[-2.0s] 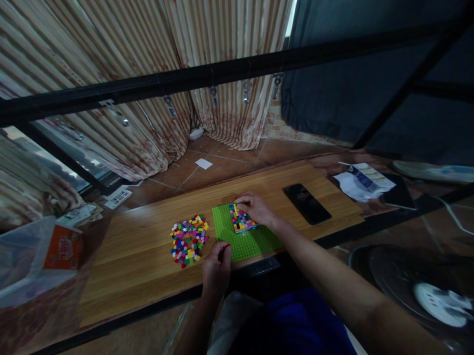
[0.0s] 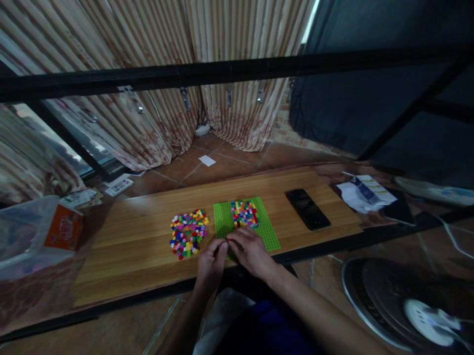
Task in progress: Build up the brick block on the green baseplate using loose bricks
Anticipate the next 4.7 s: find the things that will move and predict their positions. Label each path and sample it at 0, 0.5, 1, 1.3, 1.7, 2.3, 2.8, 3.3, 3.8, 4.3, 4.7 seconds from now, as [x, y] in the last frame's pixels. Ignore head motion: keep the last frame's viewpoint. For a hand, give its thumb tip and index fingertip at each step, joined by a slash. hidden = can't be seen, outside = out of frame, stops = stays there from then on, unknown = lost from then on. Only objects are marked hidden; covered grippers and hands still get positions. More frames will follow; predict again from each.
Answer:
small red brick: [226, 240] [248, 200] [241, 202] [243, 201] [241, 201] hidden hidden hidden hidden hidden hidden
small light blue brick: hidden hidden hidden hidden hidden hidden hidden hidden hidden [215, 259] [230, 260]
small magenta brick: hidden hidden hidden hidden hidden hidden hidden hidden hidden [203, 257] [220, 259]
left hand: [226, 245]/[229, 246] [227, 247]/[231, 247] [228, 248]/[231, 247] [228, 247]/[232, 248] [228, 247]/[232, 248] [228, 247]/[233, 247] [234, 247]/[239, 247] [197, 262]/[194, 252] [194, 253]/[194, 246] [211, 256]/[211, 260] [231, 259]/[228, 265]
right hand: [230, 242]/[225, 243] [249, 201]/[244, 201] [242, 203]/[239, 202] [241, 202]/[240, 202] [241, 202]/[239, 202] [241, 201]/[239, 200] [237, 222]/[233, 222] [203, 232]/[200, 230] [207, 232]/[199, 229] [215, 261]/[210, 254] [229, 265]/[229, 269]

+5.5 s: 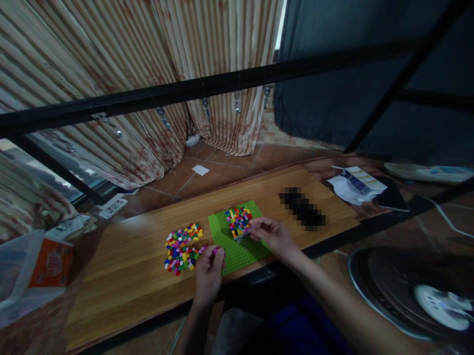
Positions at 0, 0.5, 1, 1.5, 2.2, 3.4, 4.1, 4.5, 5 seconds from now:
small light blue brick: [247, 227] [239, 208] [237, 206] [236, 208] hidden hidden hidden hidden hidden
small magenta brick: [216, 251] [219, 256] [219, 257] [221, 256] [217, 254] [218, 254] [243, 214] [237, 212] [237, 210]
right hand: [249, 229]/[249, 226] [241, 209]/[237, 209] [237, 208]/[236, 205] [236, 209]/[235, 207] [236, 209]/[235, 206] [219, 257]/[217, 253] [243, 214]/[241, 215] [238, 212]/[236, 213] [236, 212]/[235, 208]

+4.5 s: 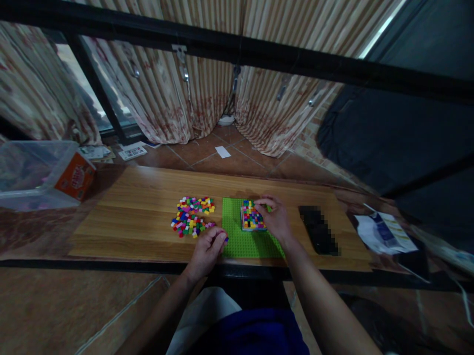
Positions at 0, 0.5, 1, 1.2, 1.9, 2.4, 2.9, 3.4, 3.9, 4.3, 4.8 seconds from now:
small purple brick: [226, 240] [227, 240] [227, 237] [225, 236] [225, 236] [225, 236] [264, 214] [263, 201] [258, 200] stops
right hand: [257, 205]/[254, 204] [255, 203]/[254, 200] [254, 204]/[253, 200] [267, 204]/[267, 200] [226, 238]/[224, 230] [226, 241]/[228, 234] [263, 219]/[261, 216] [265, 201]/[261, 200] [259, 202]/[256, 200] stops

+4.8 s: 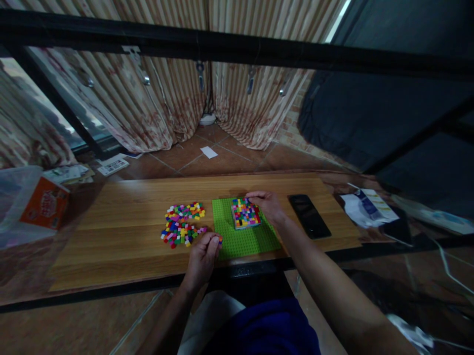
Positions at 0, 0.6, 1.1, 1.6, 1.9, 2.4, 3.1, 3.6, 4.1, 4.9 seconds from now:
small orange brick: [220, 239] [218, 237] [218, 238] [229, 232] [251, 213] [251, 200] [254, 197] [249, 197] [247, 199] hidden
right hand: [248, 200]/[246, 198] [240, 218]/[235, 215] [219, 239]/[217, 240] [229, 236]/[226, 232] [253, 217]/[249, 214] [252, 202]/[249, 201] [252, 199]/[252, 196] [248, 198]/[247, 197] [248, 199]/[245, 199] [218, 240]/[211, 240]

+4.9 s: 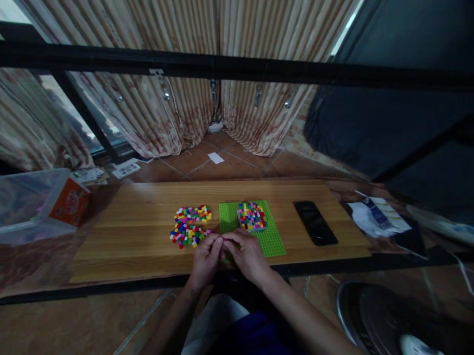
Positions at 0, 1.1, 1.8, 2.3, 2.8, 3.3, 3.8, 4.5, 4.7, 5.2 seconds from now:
small violet brick: [223, 240] [256, 202] [255, 202] [255, 201] hidden hidden hidden hidden hidden hidden
small purple brick: hidden [226, 242] [227, 242] [226, 242] [226, 241] [224, 238] [227, 244] [257, 206] stops
left hand: [223, 239]/[226, 247] [224, 238]/[226, 240] stops
right hand: [224, 242]/[218, 241] [257, 204]/[254, 203] [256, 203]/[254, 203] [256, 203]/[253, 203] [250, 222]/[245, 220] [226, 243]/[222, 243] [229, 248]/[225, 250] [259, 208]/[255, 207] [257, 208]/[255, 206] [255, 208]/[257, 202]

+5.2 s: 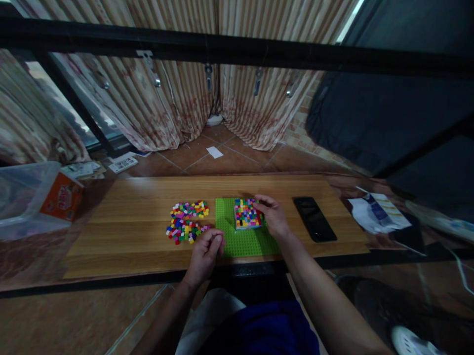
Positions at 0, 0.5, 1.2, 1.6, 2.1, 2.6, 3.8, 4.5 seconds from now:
small pink brick: hidden hidden [221, 235] [222, 235] [221, 237] [256, 211] [254, 198] [253, 199]
right hand: [253, 204]/[255, 198] [252, 203]/[253, 198] [253, 202]/[254, 196] [238, 227]/[232, 226] [223, 241]/[217, 241] [257, 213]/[254, 212] [254, 199]/[253, 198] [254, 199]/[253, 198]

